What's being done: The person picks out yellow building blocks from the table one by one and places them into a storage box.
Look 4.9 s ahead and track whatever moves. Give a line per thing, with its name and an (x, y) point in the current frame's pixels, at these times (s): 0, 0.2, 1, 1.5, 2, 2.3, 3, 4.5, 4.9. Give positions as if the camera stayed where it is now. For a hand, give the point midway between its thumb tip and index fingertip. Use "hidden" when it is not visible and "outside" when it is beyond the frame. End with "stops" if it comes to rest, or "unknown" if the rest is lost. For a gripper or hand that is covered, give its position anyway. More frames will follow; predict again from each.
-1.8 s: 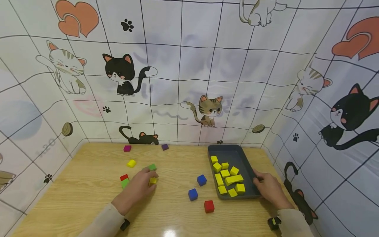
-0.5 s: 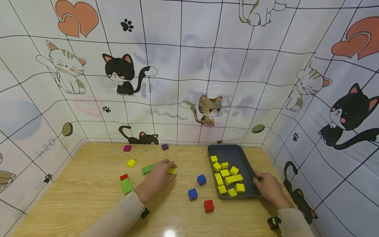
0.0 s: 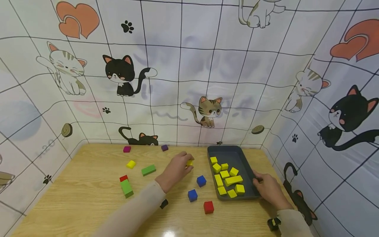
small yellow block: (189, 163) (197, 159) (212, 151) (212, 154) (222, 152) stops
left hand: (195, 164) (202, 160) (216, 151) (215, 153) (215, 153) (211, 153) (187, 155) (137, 165) (135, 166)

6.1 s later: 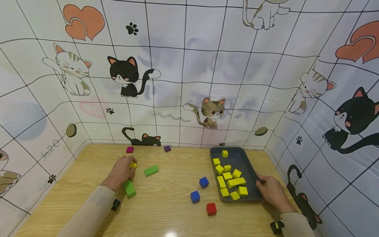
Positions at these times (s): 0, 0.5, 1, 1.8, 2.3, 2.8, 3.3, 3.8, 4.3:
small yellow block: (133, 165) (138, 170) (139, 169) (137, 167) (144, 161) (168, 155) (192, 153) (210, 152) (215, 152)
left hand: (137, 166) (138, 164) (144, 169) (141, 170) (148, 162) (172, 157) (197, 155) (214, 155) (219, 154)

